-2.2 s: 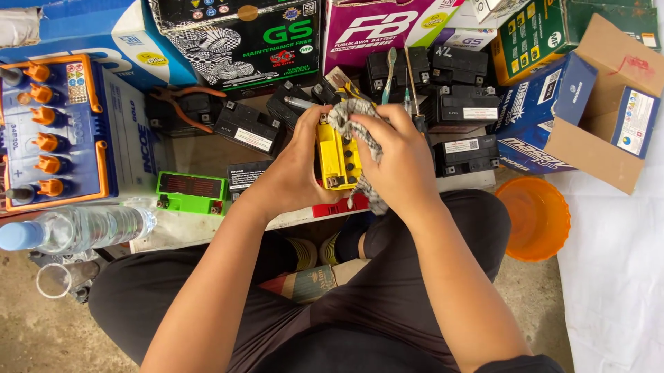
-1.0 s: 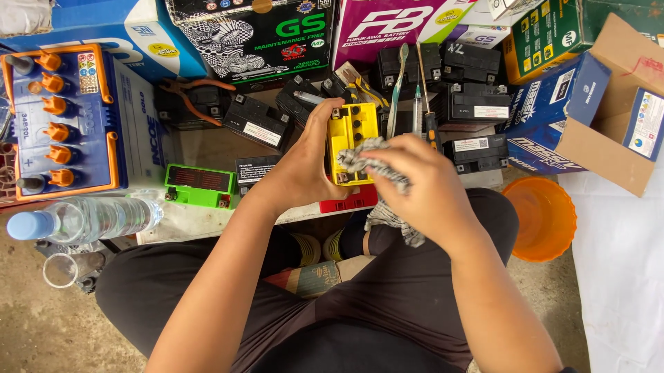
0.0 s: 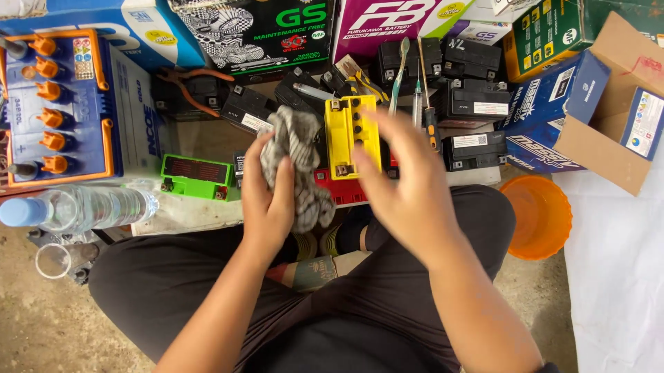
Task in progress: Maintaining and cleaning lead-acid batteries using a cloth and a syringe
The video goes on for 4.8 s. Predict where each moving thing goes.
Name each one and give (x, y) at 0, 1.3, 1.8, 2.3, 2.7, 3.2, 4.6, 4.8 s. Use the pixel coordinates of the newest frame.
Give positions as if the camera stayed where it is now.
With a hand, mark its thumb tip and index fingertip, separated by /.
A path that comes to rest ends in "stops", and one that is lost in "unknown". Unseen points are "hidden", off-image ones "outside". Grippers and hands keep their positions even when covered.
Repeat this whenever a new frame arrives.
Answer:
gray checkered cloth: (296, 166) (324, 155) (327, 166) (325, 147) (324, 144) (328, 171) (329, 171) (324, 150)
left hand: (287, 164)/(274, 133) (319, 151)/(321, 130) (321, 164)/(322, 141) (320, 146)/(320, 125) (320, 145)/(318, 122) (324, 180)/(325, 160) (326, 180)/(325, 159) (321, 152)/(320, 128)
right hand: (353, 157)/(366, 111) (335, 96)/(339, 87) (332, 101)/(341, 90) stops

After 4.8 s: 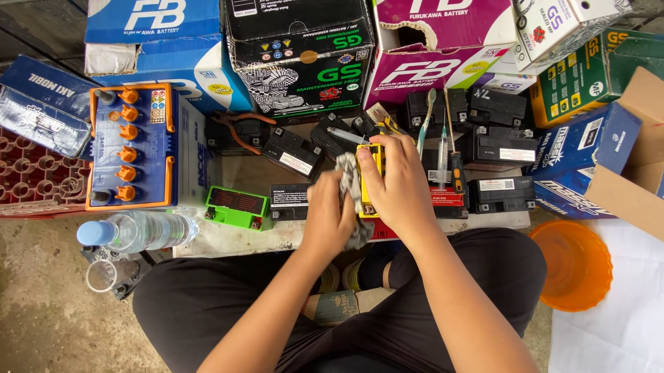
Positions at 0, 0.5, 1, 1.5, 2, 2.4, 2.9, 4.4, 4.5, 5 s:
gray checkered cloth: (351, 192) (355, 215) (346, 183) (347, 163) (350, 206) (345, 167) (348, 166) (346, 153) (347, 153) (353, 197)
left hand: (348, 194)/(348, 172) (353, 226)/(352, 208) (348, 197)/(347, 177) (347, 169)/(345, 146) (346, 221)/(350, 197) (346, 185)/(347, 160) (347, 180)/(348, 154) (347, 173)/(349, 148) (347, 173)/(350, 147) (352, 213)/(354, 190)
right hand: (360, 152)/(371, 141) (361, 153)/(371, 144) (370, 150)/(372, 139) (374, 150)/(381, 128) (380, 146)/(382, 125) (374, 148)/(383, 127) (371, 146)/(382, 126) (375, 148)/(383, 126) stops

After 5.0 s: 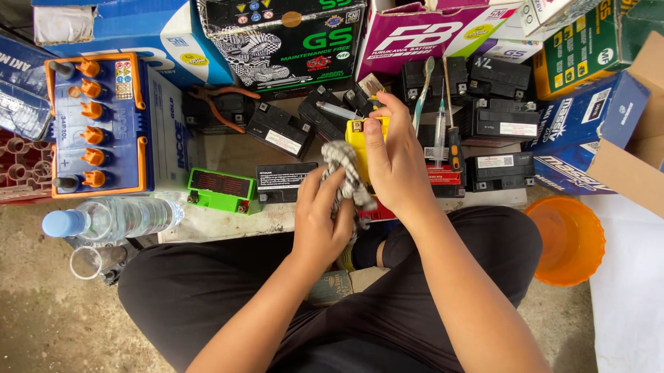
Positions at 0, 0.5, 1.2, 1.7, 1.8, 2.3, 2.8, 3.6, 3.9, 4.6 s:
gray checkered cloth: (347, 178) (347, 172) (345, 190) (347, 128) (345, 146) (343, 167) (344, 182) (346, 193) (339, 132) (336, 134)
left hand: (346, 195)/(348, 170) (356, 201)/(360, 175) (345, 218)/(351, 197) (344, 137)/(343, 109) (342, 161)/(343, 133) (339, 175)/(342, 146) (344, 199)/(345, 172) (349, 213)/(347, 190) (340, 156)/(340, 126) (340, 163)/(338, 134)

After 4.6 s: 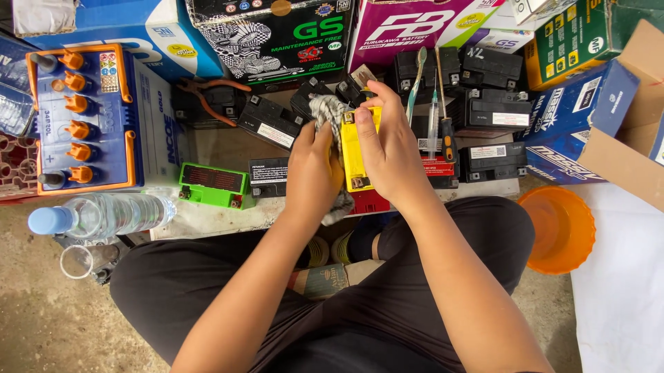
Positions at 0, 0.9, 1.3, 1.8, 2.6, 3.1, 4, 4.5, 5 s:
small yellow battery: (359, 149) (361, 147) (357, 150) (356, 149) (363, 145) (363, 145) (373, 157) (364, 155) (365, 157)
gray checkered cloth: (329, 124) (326, 125) (328, 153) (337, 198) (342, 272) (363, 213) (393, 209) (365, 217) (364, 229)
left hand: (333, 154)/(331, 124) (327, 164)/(334, 139) (331, 188)/(338, 169) (339, 227)/(344, 203) (331, 245)/(349, 226) (325, 208)/(312, 170) (359, 178)/(384, 130) (360, 187)/(373, 128) (361, 190)/(373, 129)
right hand: (362, 112)/(370, 85) (365, 110)/(373, 84) (359, 113)/(368, 85) (360, 111)/(369, 83) (321, 301)/(344, 238) (366, 219)/(369, 190) (397, 207)/(424, 189) (378, 211)/(384, 190) (376, 220)/(376, 201)

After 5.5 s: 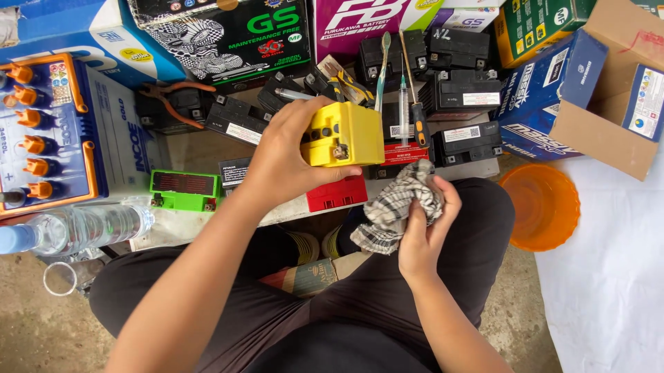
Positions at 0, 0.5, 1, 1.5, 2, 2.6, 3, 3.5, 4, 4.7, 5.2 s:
small yellow battery: (344, 135) (331, 152) (325, 149) (320, 156) (316, 163) (321, 160) (324, 158) (317, 160) (318, 158) (317, 159) (323, 160)
gray checkered cloth: (399, 207) (388, 181) (309, 162) (289, 152) (307, 142) (328, 151) (324, 183) (318, 148) (326, 144) (323, 149) (328, 191)
left hand: (356, 174)/(331, 105) (348, 184)/(304, 129) (321, 179)/(304, 130) (322, 182)/(303, 136) (337, 191)/(302, 136) (335, 189)/(301, 138) (331, 188)/(302, 143) stops
right hand: (415, 202)/(437, 178) (392, 176)/(411, 150) (301, 192)/(293, 147) (296, 161)/(281, 125) (320, 142)/(309, 104) (344, 166)/(331, 126) (333, 188)/(317, 166) (328, 151)/(317, 124) (336, 145)/(331, 120) (333, 152)/(327, 126) (343, 197)/(326, 176)

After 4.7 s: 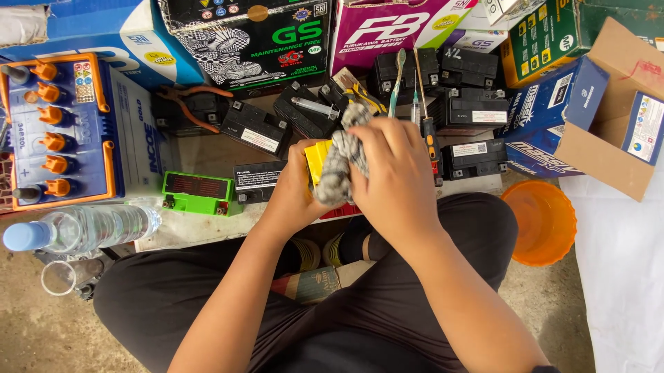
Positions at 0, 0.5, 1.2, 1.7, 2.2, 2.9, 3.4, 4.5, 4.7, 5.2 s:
small yellow battery: (332, 165) (338, 165) (340, 166) (333, 168) (338, 166) (340, 167) (355, 184) (354, 184) (358, 186) (343, 185)
gray checkered cloth: (343, 155) (347, 196) (354, 196) (341, 162) (362, 161) (376, 156) (411, 205) (382, 196) (407, 181) (357, 192)
left hand: (347, 197)/(319, 149) (346, 194)/(318, 149) (346, 197)/(318, 150) (346, 195)/(319, 151) (342, 199)/(320, 144) (352, 200)/(319, 146) (360, 204)/(339, 161) (362, 199)/(356, 169) (361, 198)/(351, 163) (354, 190)/(338, 156)
right hand: (352, 158)/(349, 133) (360, 202)/(345, 181) (365, 200)/(353, 179) (351, 163)/(343, 141) (376, 164)/(353, 123) (389, 146)/(377, 107) (425, 195)/(439, 167) (382, 198)/(388, 178) (412, 178)/(415, 160) (354, 201)/(350, 179)

